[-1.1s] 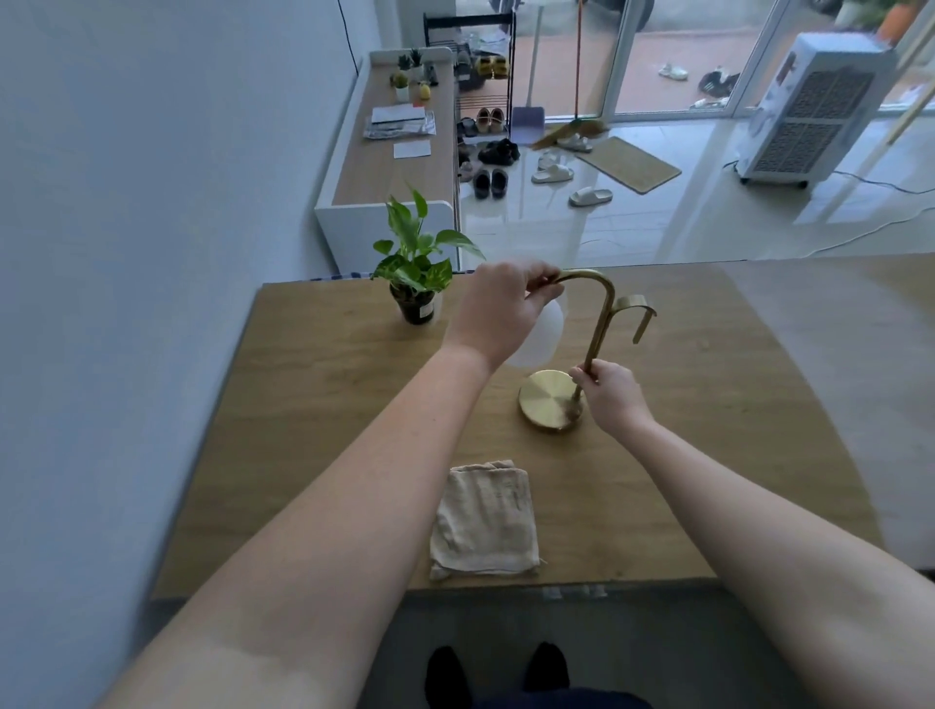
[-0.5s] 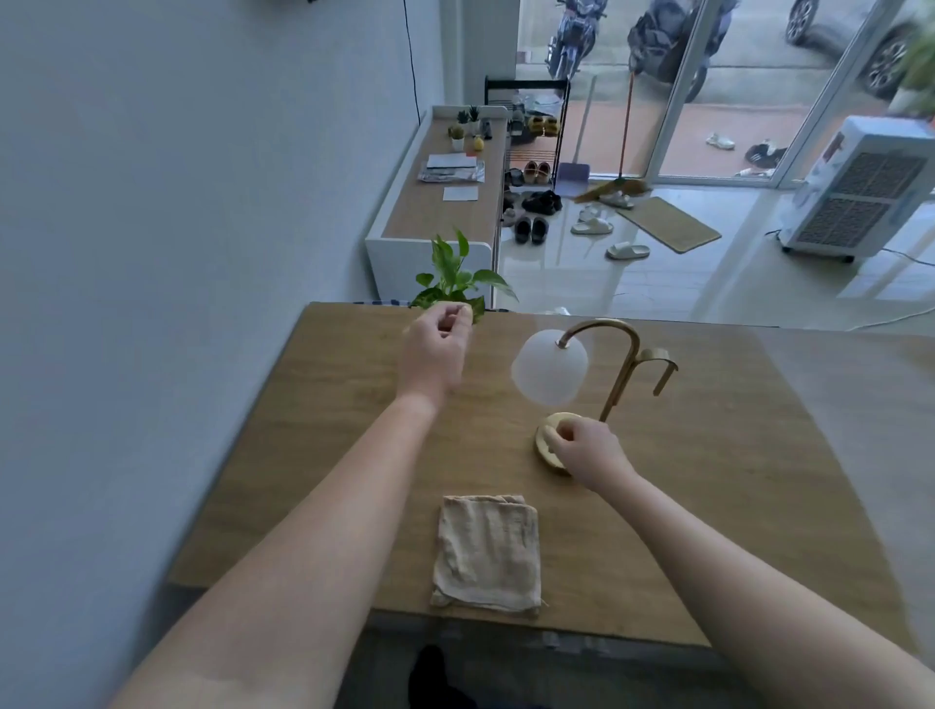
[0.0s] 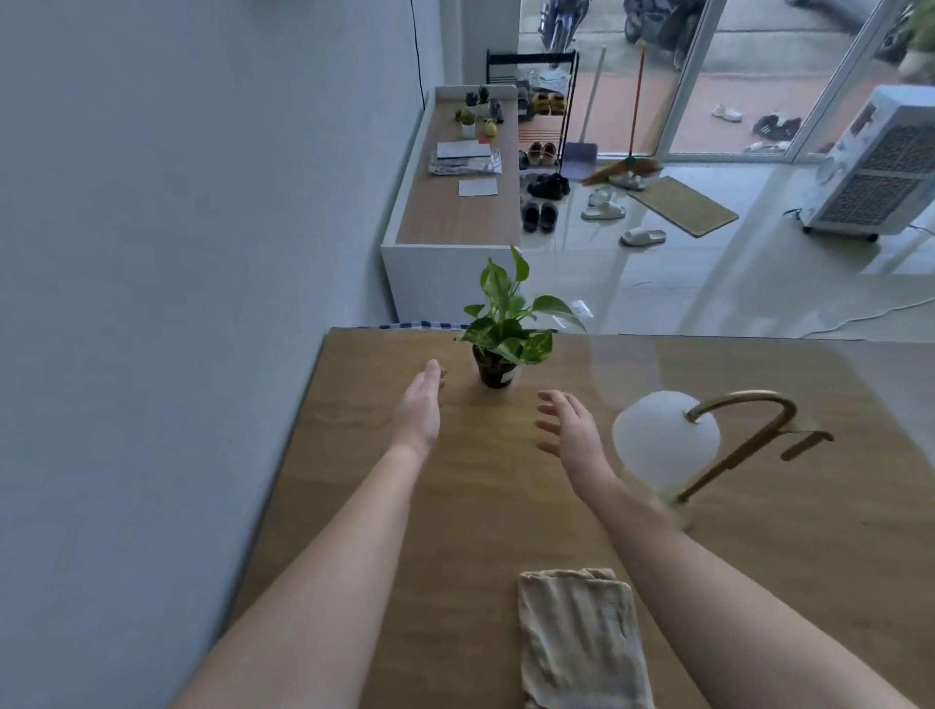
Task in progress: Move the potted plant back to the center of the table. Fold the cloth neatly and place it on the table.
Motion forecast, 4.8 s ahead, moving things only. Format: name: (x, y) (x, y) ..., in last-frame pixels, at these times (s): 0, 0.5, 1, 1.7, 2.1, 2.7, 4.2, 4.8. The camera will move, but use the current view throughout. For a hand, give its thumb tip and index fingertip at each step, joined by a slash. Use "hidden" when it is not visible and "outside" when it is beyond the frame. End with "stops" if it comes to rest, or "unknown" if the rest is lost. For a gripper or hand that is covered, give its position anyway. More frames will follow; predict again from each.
green plant in a black pot: (504, 335) (497, 329) (490, 327) (504, 401) (514, 434) (522, 456) stops
left hand: (434, 355)/(447, 370) (449, 329)/(466, 340) (446, 330)/(468, 335) (458, 404)/(476, 408) (474, 444)/(487, 441) (478, 462)/(492, 462) (528, 591)/(529, 596) (538, 593)/(524, 578)
right hand: (555, 393)/(535, 398) (528, 359)/(513, 351) (530, 343)/(510, 343) (548, 417)/(526, 423) (559, 454)/(536, 457) (569, 464)/(545, 463) (618, 597)/(618, 593) (602, 587)/(604, 583)

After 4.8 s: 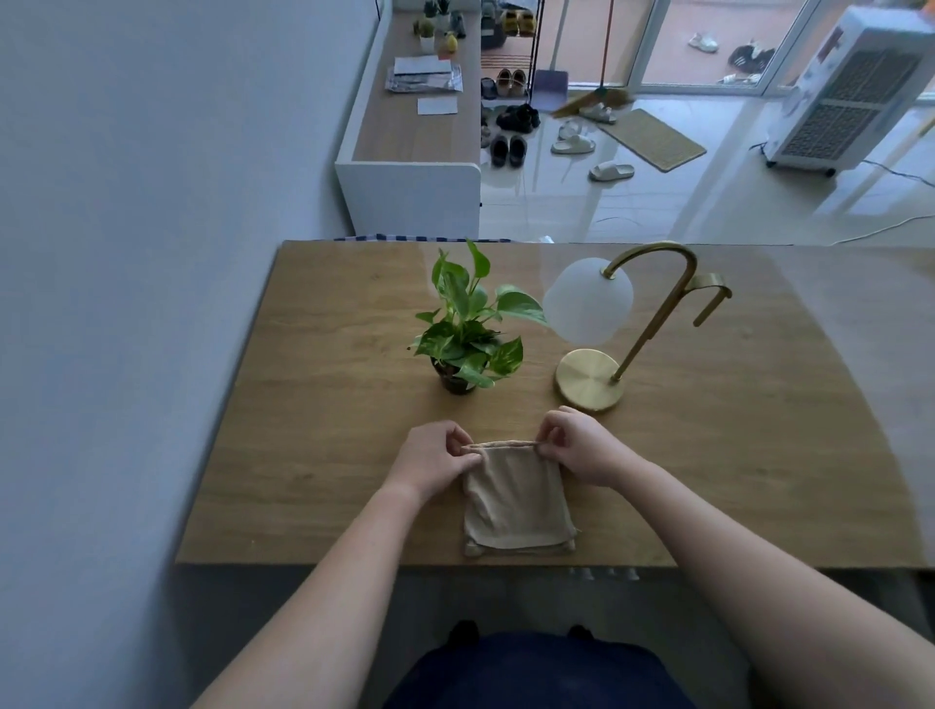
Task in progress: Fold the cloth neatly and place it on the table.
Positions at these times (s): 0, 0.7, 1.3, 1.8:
folded beige cloth: (517, 497) (637, 480) (675, 510) (668, 503)
left hand: (483, 458)/(470, 448) (621, 471)/(612, 461) (641, 452)/(643, 431) (663, 526)/(644, 468)
right hand: (541, 452)/(542, 447) (723, 475)/(723, 468) (725, 458)/(722, 450) (667, 522)/(665, 475)

